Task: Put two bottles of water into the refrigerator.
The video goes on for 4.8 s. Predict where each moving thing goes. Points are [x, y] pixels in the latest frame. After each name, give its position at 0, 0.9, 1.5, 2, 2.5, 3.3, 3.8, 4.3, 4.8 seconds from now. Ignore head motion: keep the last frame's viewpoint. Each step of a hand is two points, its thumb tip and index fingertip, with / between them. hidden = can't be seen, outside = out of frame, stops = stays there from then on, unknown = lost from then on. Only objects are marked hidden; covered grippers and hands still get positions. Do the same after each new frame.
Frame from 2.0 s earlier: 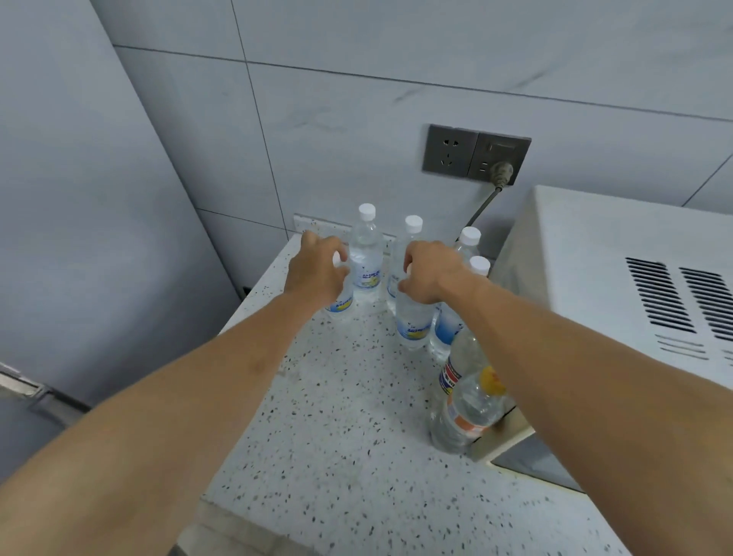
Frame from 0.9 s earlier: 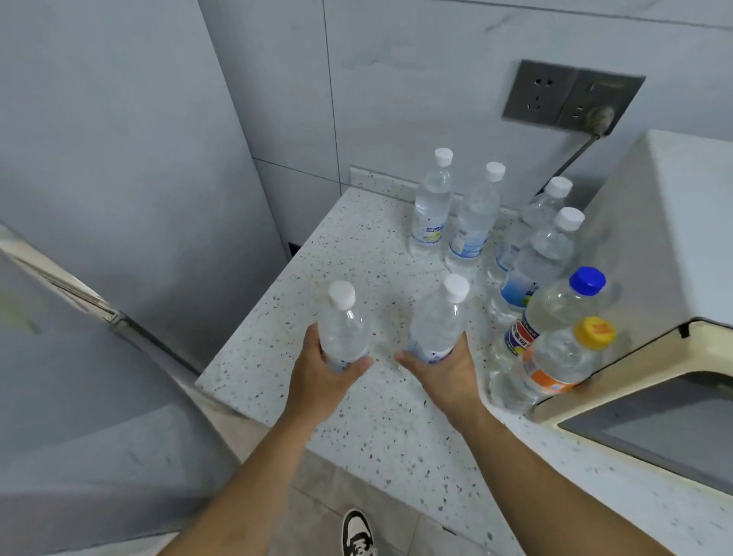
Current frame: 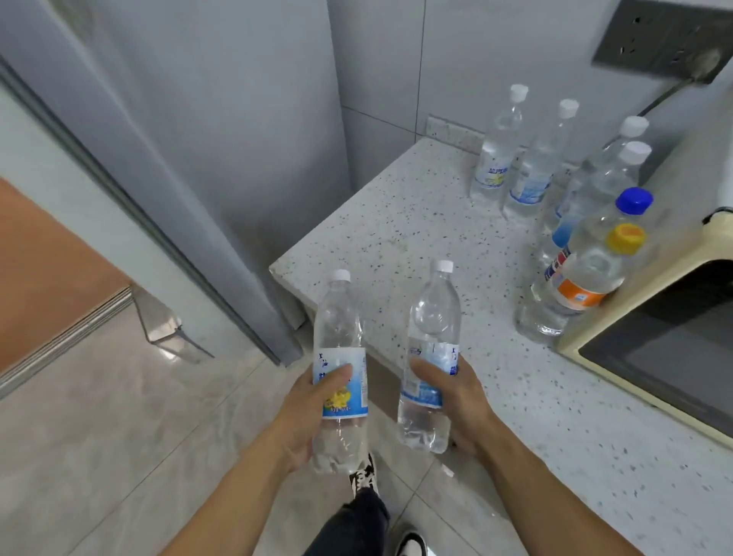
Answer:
clear water bottle with blue lemon label: [340, 374] outside outside outside outside outside outside outside outside
clear water bottle with blue and white label: [431, 359] outside outside outside outside outside outside outside outside
left hand: [350, 376]/[352, 373] outside outside outside outside outside outside outside [119, 6]/outside
right hand: [409, 366]/[413, 353] outside outside outside/[17, 215] outside/[22, 126] outside outside [187, 1]/outside [202, 4]/outside

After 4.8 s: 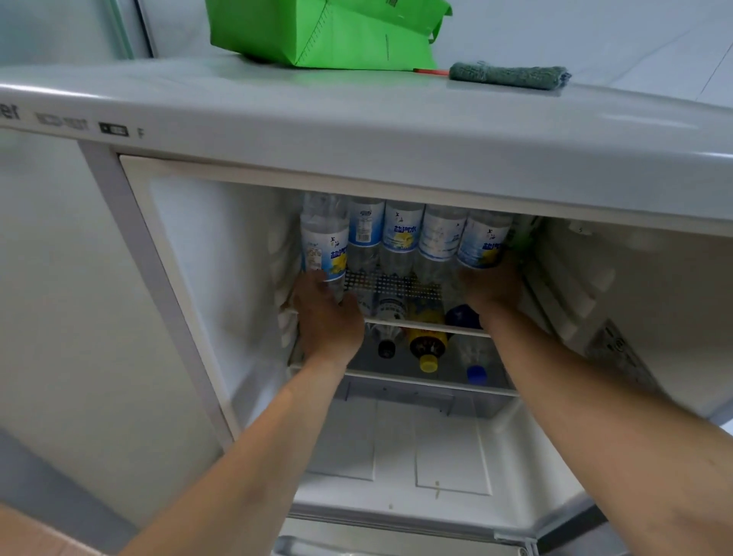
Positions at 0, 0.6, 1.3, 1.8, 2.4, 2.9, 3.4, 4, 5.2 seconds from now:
clear water bottle with blue lemon label: [325, 246] [320, 232] [316, 235] [316, 235] hidden hidden hidden hidden hidden
left hand: [349, 295]/[330, 275] [349, 269]/[331, 267] [346, 290]/[341, 266] [350, 332]/[351, 308] outside outside outside outside outside
right hand: [456, 265]/[494, 254] [474, 273]/[487, 267] [482, 276]/[485, 260] [488, 310]/[475, 315] outside outside unknown

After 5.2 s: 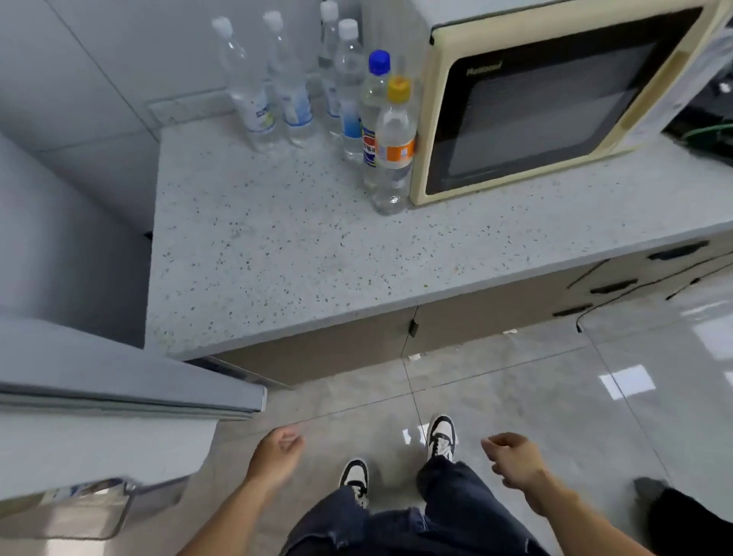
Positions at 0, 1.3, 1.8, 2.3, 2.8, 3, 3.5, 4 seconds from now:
clear water bottle with pale lemon label: [249, 92] [249, 92] [257, 108] [257, 144] [277, 215] [275, 236] [279, 237] [279, 252]
clear water bottle with light blue label: [291, 85] [291, 85] [290, 90] [309, 132] [334, 188] [335, 206] [330, 211] [336, 215]
left hand: [300, 439]/[300, 435] [229, 43]/[196, 21] [239, 45]/[228, 36] [253, 135]/[245, 131] [258, 172]/[254, 173] [255, 178]/[246, 173] [297, 208]/[263, 201] [310, 245]/[266, 233]
right hand: [484, 446]/[485, 454] [265, 29]/outside [268, 49]/[269, 38] [303, 108]/[292, 92] [302, 165]/[308, 143] [303, 164]/[310, 149] [320, 212]/[322, 181] [321, 240]/[327, 204]

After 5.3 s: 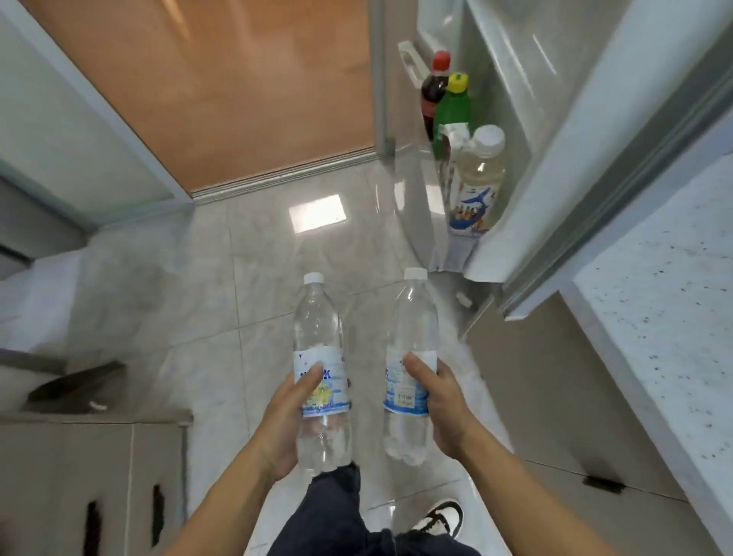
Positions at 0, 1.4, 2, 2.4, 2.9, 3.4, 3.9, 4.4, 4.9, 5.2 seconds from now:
clear water bottle with pale lemon label: [321, 376] [317, 10] outside outside outside outside outside outside outside hidden
clear water bottle with light blue label: [410, 369] [363, 34] outside outside outside outside stops
left hand: [322, 373]/[336, 373] [325, 18]/[329, 28] outside outside outside outside outside outside outside [403, 79]/[382, 75]
right hand: [402, 359]/[395, 361] [360, 23]/[367, 42] outside outside outside outside outside outside [461, 3]/[441, 19] [390, 130]/[367, 130]

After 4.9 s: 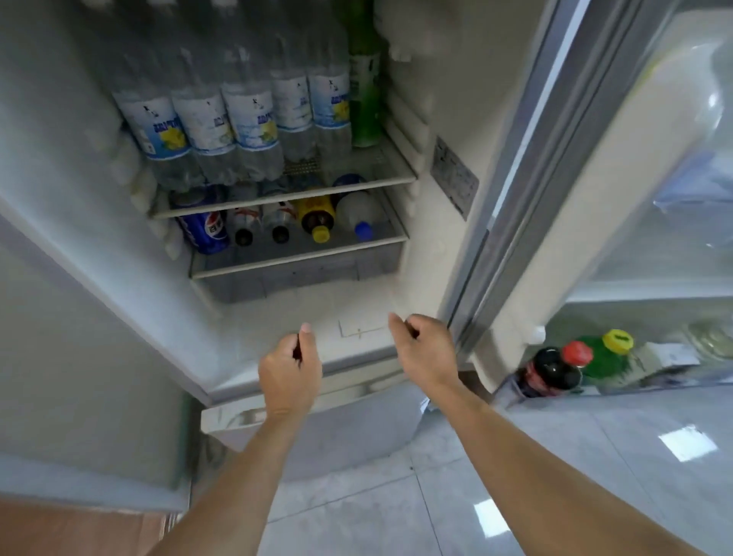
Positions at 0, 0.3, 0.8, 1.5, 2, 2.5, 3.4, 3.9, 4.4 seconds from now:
left hand: [303, 328]/[304, 365] [423, 424]/[418, 460] outside [597, 517]/[596, 526] [663, 512]/[659, 522] [655, 470]/[657, 480] [716, 382]/outside [732, 192]/[729, 193] [664, 103]/[651, 89]
right hand: [392, 315]/[420, 346] [517, 455]/[542, 497] outside outside outside outside outside outside outside/[719, 63]

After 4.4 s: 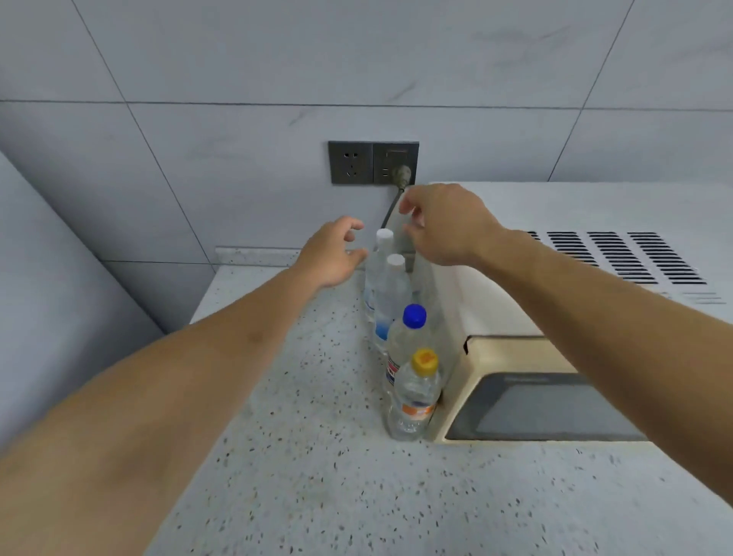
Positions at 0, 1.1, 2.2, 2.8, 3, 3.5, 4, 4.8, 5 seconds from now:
clear water bottle with white cap and pale printed label: [377, 275] [292, 352] [263, 408] outside outside outside hidden outside outside
clear water bottle with deep blue label: [391, 304] [367, 341] [349, 396] [365, 528] outside outside outside outside outside
left hand: [366, 248]/[360, 222] [293, 331]/[293, 317] [276, 446]/[253, 413] outside outside unknown
right hand: [409, 223]/[402, 210] [347, 310]/[352, 291] [310, 447]/[338, 403] outside outside outside unknown

